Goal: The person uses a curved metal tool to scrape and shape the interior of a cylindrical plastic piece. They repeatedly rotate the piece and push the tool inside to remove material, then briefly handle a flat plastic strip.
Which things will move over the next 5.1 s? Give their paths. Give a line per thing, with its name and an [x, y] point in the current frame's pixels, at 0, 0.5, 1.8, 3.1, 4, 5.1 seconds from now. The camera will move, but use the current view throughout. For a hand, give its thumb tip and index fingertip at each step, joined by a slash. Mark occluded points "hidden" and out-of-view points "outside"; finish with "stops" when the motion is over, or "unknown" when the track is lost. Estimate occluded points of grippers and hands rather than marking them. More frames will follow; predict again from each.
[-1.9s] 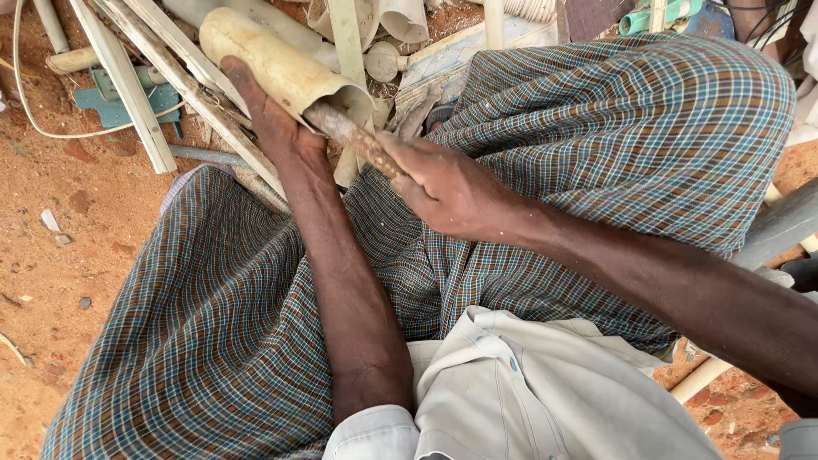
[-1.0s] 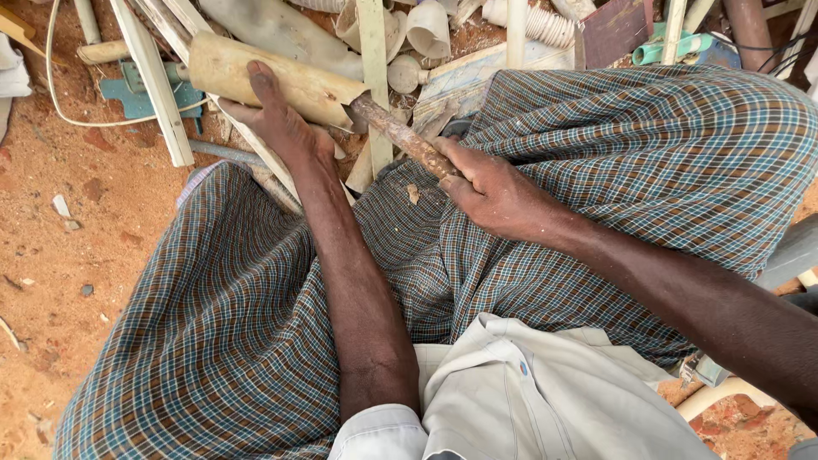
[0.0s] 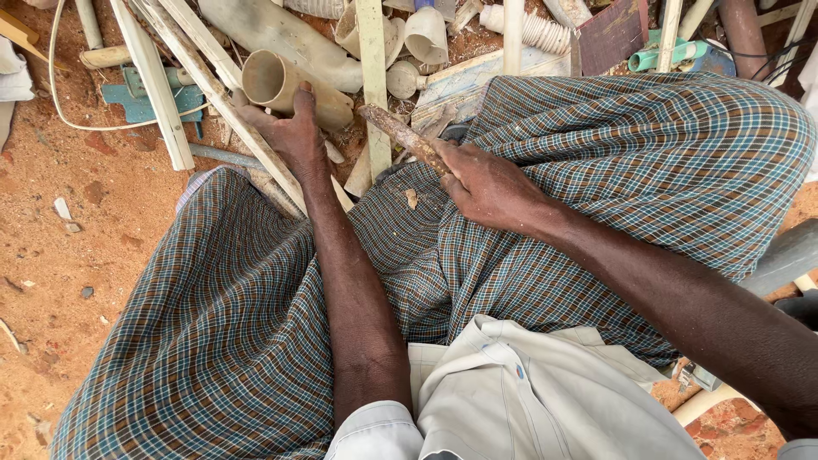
short cream plastic pipe: [297, 89] [326, 108] [367, 146] [372, 144] [377, 141] [370, 139]
rusty curved metal tool: [409, 138] [401, 126] [385, 128] [394, 127] [400, 129] [386, 118]
left hand: [307, 88]/[237, 92] [321, 101]/[314, 122] [374, 188]/[356, 157] [388, 187]/[372, 159] [393, 178]/[379, 152] [397, 174]/[375, 149]
right hand: [449, 183]/[441, 139] [436, 168]/[430, 132] [433, 162]/[429, 142] [444, 155]/[432, 140] [443, 159]/[438, 142] [435, 150]/[415, 121]

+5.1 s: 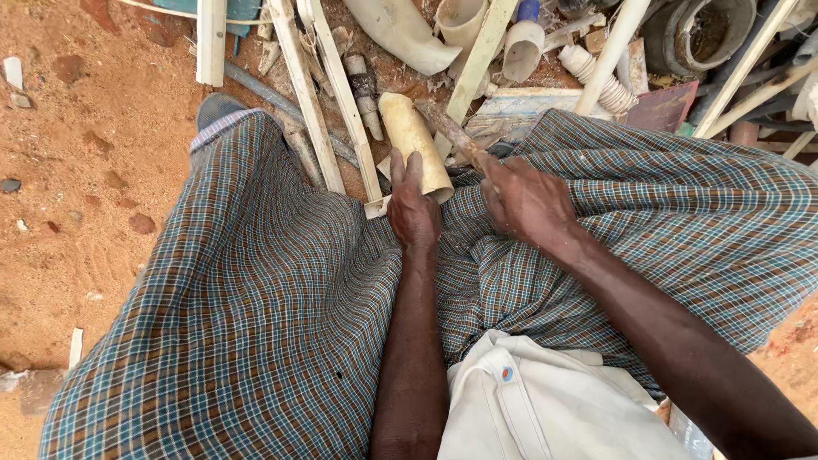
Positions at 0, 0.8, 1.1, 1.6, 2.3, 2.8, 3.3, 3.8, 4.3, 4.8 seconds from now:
short cream plastic pipe: [414, 144] [367, 142] [364, 134] [359, 133] [355, 122] [372, 127] [367, 101] [368, 112] [373, 104] [374, 140]
rusty curved metal tool: [456, 135] [447, 147] [443, 148] [443, 143] [422, 118] [439, 128] outside [505, 8] [434, 35] [446, 162]
left hand: [427, 189]/[416, 157] [335, 163]/[324, 149] [331, 157]/[304, 138] [349, 151]/[299, 152] [348, 145]/[300, 146] [365, 133]/[314, 134] [360, 131]/[314, 131] [360, 138]/[314, 135] [352, 138]/[317, 141] [347, 143]/[327, 154]
right hand: [495, 187]/[485, 151] [470, 193]/[476, 188] [462, 193]/[470, 194] [460, 190]/[467, 186] [445, 166]/[444, 152] [449, 151]/[461, 139] [645, 38]/[628, 18] [426, 146]/[435, 144] [409, 156]/[423, 145] [438, 204]/[443, 210]

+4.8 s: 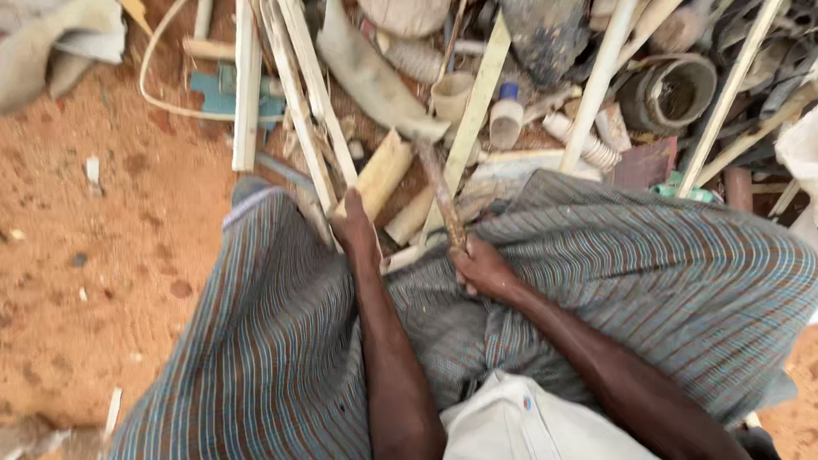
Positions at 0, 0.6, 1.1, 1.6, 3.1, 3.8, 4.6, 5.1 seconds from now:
short cream plastic pipe: [378, 176] [374, 190] [377, 163] [379, 159] [403, 204] [397, 203] [354, 196] [355, 184]
rusty curved metal tool: [442, 194] [437, 227] [729, 111] [458, 181] [471, 211] [460, 204] [441, 210] [440, 201]
left hand: [353, 180]/[336, 190] [353, 181]/[336, 190] [350, 174]/[335, 185] [344, 177]/[340, 182] [302, 190]/[334, 148] [344, 183]/[378, 155] [365, 179]/[392, 169] [358, 179]/[375, 168]
right hand: [436, 232]/[441, 238] [454, 233]/[463, 235] [388, 187]/[384, 195] [469, 226]/[468, 238] [482, 291]/[467, 288] [473, 308]/[459, 302] [454, 309]/[447, 306] [454, 299]/[446, 297]

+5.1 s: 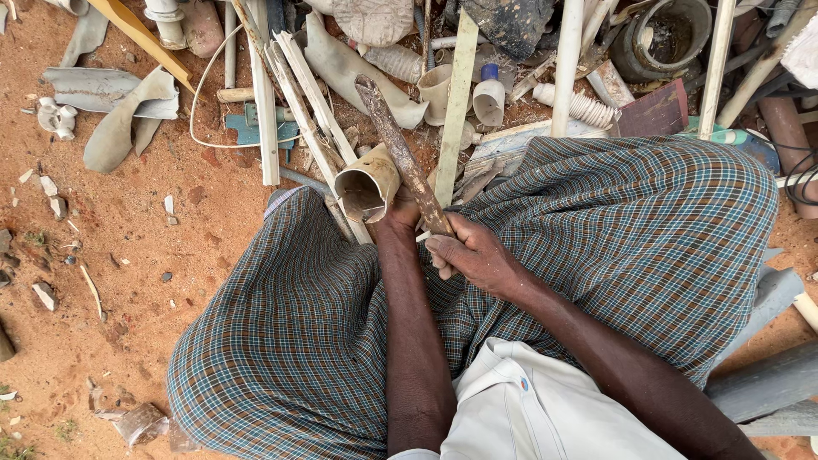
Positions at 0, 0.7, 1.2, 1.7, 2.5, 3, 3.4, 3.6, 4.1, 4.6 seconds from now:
short cream plastic pipe: [371, 183] [372, 181] [361, 149] [365, 137] [346, 146] [362, 168] [369, 168] [367, 168] [369, 162] [358, 167]
rusty curved metal tool: [404, 160] [438, 149] [448, 170] [612, 143] [429, 165] [491, 117] [465, 150] [470, 126] [437, 209] [457, 196]
left hand: [373, 178]/[385, 166] [298, 186]/[319, 153] [315, 170]/[315, 146] [322, 157]/[310, 142] [316, 160]/[299, 147] [299, 184]/[307, 167] [294, 196]/[318, 164] [296, 194]/[318, 160] [297, 177]/[320, 160] [304, 167]/[320, 146]
right hand: [433, 240]/[431, 243] [460, 220]/[453, 224] [464, 240]/[465, 228] [488, 207]/[491, 194] [481, 220]/[483, 190] [498, 213]/[497, 202] [490, 229]/[491, 226] [505, 231]/[502, 211] [476, 263]/[484, 255] [487, 243]/[494, 221]

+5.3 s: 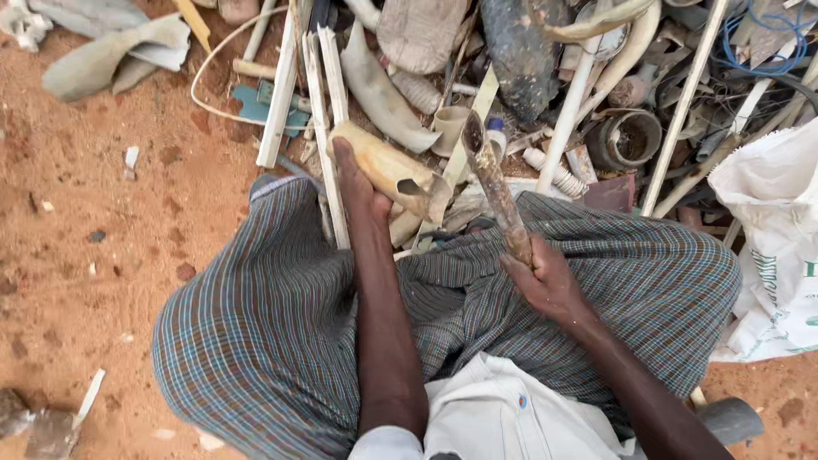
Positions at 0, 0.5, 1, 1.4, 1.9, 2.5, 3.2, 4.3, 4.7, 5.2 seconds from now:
short cream plastic pipe: [390, 172] [403, 188] [424, 183] [385, 171] [395, 182] [410, 179] [384, 183] [382, 180] [377, 174] [385, 171]
rusty curved metal tool: [498, 194] [456, 247] [498, 292] [512, 264] [571, 209] [469, 244] [507, 235] [485, 290] [473, 281] [459, 272]
left hand: [337, 152]/[354, 144] [348, 155]/[374, 148] [375, 143]/[384, 144] [346, 150]/[339, 140] [337, 158]/[347, 151] [355, 154]/[378, 148] [328, 159]/[348, 145] [324, 160]/[349, 146] [330, 163]/[342, 140] [340, 149]/[356, 137]
right hand: [507, 266]/[514, 257] [487, 282]/[495, 267] [530, 356]/[528, 356] [518, 338]/[516, 323] [505, 283]/[516, 274] [492, 277]/[498, 271] [535, 315]/[534, 301] [516, 354]/[511, 347] [500, 335]/[496, 339] [486, 326]/[484, 315]

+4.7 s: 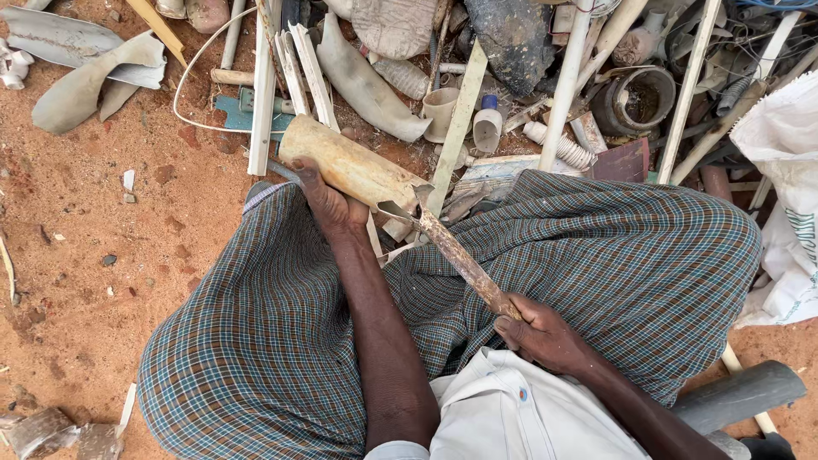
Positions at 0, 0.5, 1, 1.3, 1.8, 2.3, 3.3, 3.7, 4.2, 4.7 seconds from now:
short cream plastic pipe: [354, 167] [362, 163] [368, 168] [379, 170] [380, 167] [367, 170] [357, 103] [386, 110] [385, 164] [414, 173]
rusty curved metal tool: [468, 267] [452, 260] [455, 258] [455, 254] [440, 269] [454, 259] [478, 172] [459, 185] [557, 136] [489, 157]
left hand: [299, 165]/[314, 135] [308, 149]/[328, 131] [311, 149]/[337, 128] [322, 142]/[355, 126] [327, 147]/[355, 136] [326, 154]/[362, 132] [370, 117]/[273, 112] [413, 128]/[318, 99] [330, 140]/[344, 124] [382, 134]/[385, 130]
right hand: [500, 320]/[497, 323] [484, 313]/[483, 300] [485, 311]/[481, 305] [484, 305]/[475, 296] [483, 330]/[477, 315] [490, 321]/[482, 305] [485, 247]/[485, 238] [462, 251]/[461, 242] [517, 227]/[522, 196] [482, 237]/[492, 207]

